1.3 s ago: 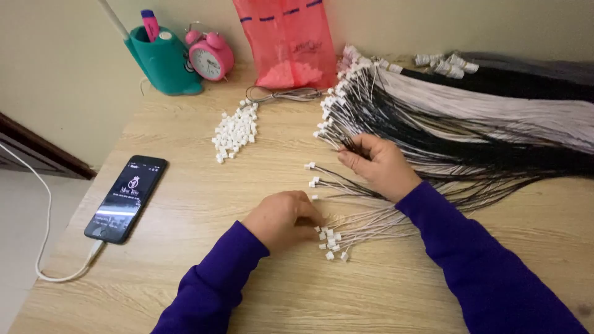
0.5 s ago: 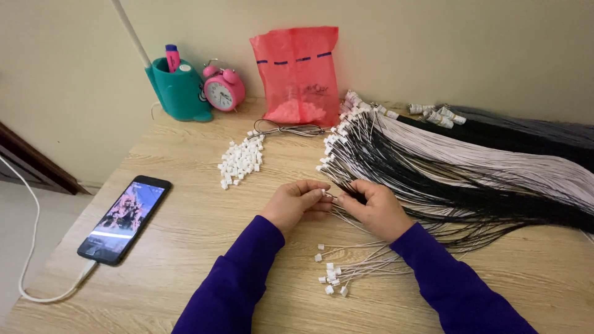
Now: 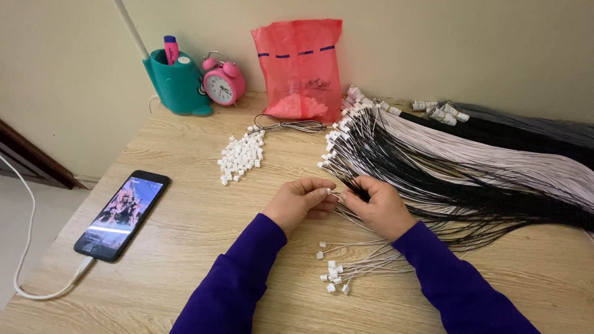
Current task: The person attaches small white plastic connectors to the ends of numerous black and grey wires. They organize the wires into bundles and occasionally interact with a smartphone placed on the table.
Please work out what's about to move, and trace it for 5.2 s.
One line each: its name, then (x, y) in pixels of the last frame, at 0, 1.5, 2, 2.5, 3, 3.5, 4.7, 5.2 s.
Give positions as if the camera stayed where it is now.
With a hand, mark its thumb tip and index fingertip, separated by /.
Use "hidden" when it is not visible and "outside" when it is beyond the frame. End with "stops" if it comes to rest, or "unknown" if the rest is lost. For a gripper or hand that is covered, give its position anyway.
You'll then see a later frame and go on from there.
bunch of black wires: (360, 192) (361, 182) (352, 186) (365, 184) (364, 187) (365, 188) (370, 183) (370, 183)
pale wire with white connector: (322, 245) (322, 245) (322, 245) (322, 245) (328, 243) (324, 251) (338, 181) (339, 183)
left hand: (326, 192)/(333, 186) (325, 187)/(329, 183) (336, 182)/(335, 176) (334, 189)/(328, 179) (327, 249)/(331, 239) (322, 263)/(323, 250) (333, 179)/(339, 175) (334, 180)/(340, 177)
right hand: (343, 197)/(343, 194) (352, 183)/(346, 188) (346, 190)/(340, 197) (347, 184)/(350, 185) (348, 187)/(347, 189) (347, 189)/(346, 191) (353, 189)/(355, 188) (351, 192)/(356, 191)

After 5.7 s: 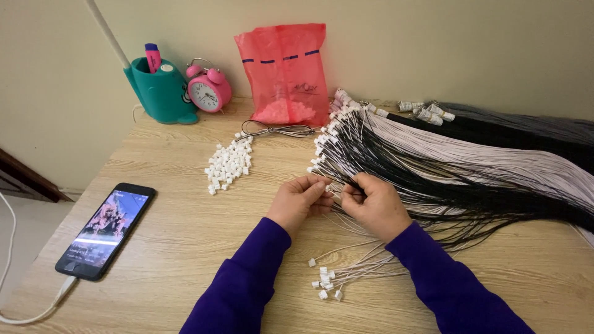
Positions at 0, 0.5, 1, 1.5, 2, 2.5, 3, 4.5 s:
pale wire with white connector: (329, 188) (330, 187) (331, 189) (332, 189) (333, 190) (333, 192) (325, 176) hidden
pale wire with white connector: (312, 263) (312, 263) (312, 263) (312, 263) (312, 263) (312, 263) (312, 263) (322, 222)
left hand: (324, 185)/(330, 183) (324, 182)/(328, 179) (327, 187)/(331, 182) (326, 187)/(331, 182) (327, 188)/(331, 183) (328, 190)/(331, 184) (322, 177)/(321, 168) (320, 228)/(323, 219)
right hand: (342, 195)/(346, 195) (341, 192)/(343, 191) (338, 195)/(343, 195) (344, 195)/(347, 194) (342, 197)/(346, 195) (342, 189)/(345, 197) (342, 182)/(340, 195) (345, 182)/(342, 183)

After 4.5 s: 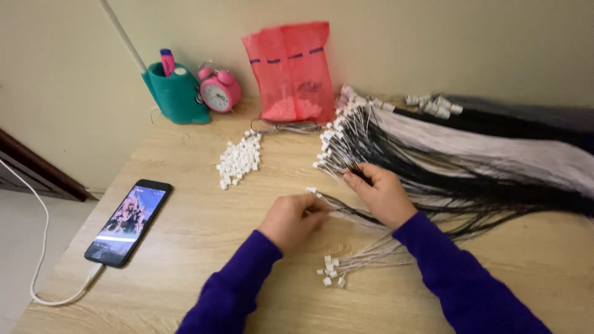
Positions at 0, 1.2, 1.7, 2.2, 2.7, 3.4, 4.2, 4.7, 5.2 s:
bunch of black wires: (362, 175) (360, 182) (349, 186) (347, 186) (354, 177) (361, 179) (360, 179) (367, 177) (367, 176)
pale wire with white connector: (325, 212) (326, 183) (328, 184) (330, 184) (332, 171) (326, 176) hidden hidden hidden
pale wire with white connector: hidden hidden hidden hidden hidden hidden (335, 224) (338, 181) (336, 181)
left hand: (323, 218)/(327, 210) (327, 172)/(333, 183) (328, 171)/(333, 184) (330, 174)/(334, 187) (327, 168)/(328, 159) (324, 179)/(317, 171) (333, 229)/(340, 216) (334, 182)/(337, 175) (333, 180)/(337, 174)
right hand: (347, 173)/(344, 176) (343, 187)/(346, 186) (340, 188)/(344, 187) (336, 188)/(341, 187) (345, 179)/(340, 182) (344, 180)/(346, 178) (345, 180)/(345, 182) (348, 183)/(350, 181) (348, 184)/(351, 181)

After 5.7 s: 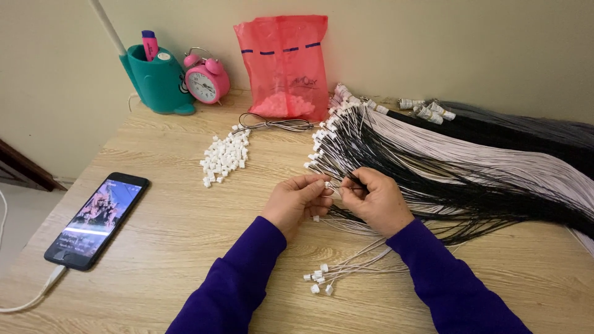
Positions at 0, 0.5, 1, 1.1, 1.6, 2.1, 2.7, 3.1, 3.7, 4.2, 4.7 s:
pale wire with white connector: (329, 186) (332, 187) (318, 217) (317, 216) (327, 208) (337, 179) (335, 184) stops
left hand: (324, 182)/(329, 179) (329, 185)/(332, 180) (317, 227)/(317, 213) (317, 224)/(320, 213) (322, 213)/(322, 205) (336, 181)/(332, 173) (330, 185)/(333, 178) stops
right hand: (340, 191)/(342, 188) (337, 190)/(340, 189) (347, 177)/(343, 179) (346, 176)/(343, 182) (348, 175)/(346, 177) (341, 182)/(340, 183) (340, 184)/(340, 182) (342, 189)/(342, 189) stops

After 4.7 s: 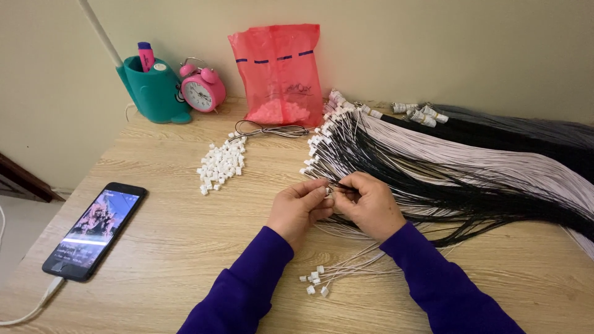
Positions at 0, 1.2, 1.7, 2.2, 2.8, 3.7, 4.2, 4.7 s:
bunch of black wires: (348, 190) (345, 183) (352, 187) (350, 189) (352, 188) (351, 190) (354, 189) (357, 162)
pale wire with white connector: hidden hidden hidden hidden hidden (317, 275) (310, 253) (326, 168)
bunch of pale wires with connectors: (343, 272) (343, 272) (343, 272) (348, 268) (354, 247) (353, 296) stops
left hand: (325, 190)/(327, 183) (322, 183)/(321, 182) (326, 264)/(326, 249) (344, 286)/(336, 258) (338, 253)/(332, 254) (314, 277)/(306, 251) (310, 256)/(304, 252) (325, 168)/(324, 162)
right hand: (334, 193)/(337, 192) (339, 190)/(335, 191) (336, 189)/(335, 187) (335, 189)/(333, 188) (338, 189)/(334, 188) (335, 190)/(335, 194) (336, 190)/(336, 192) (346, 159)/(340, 163)

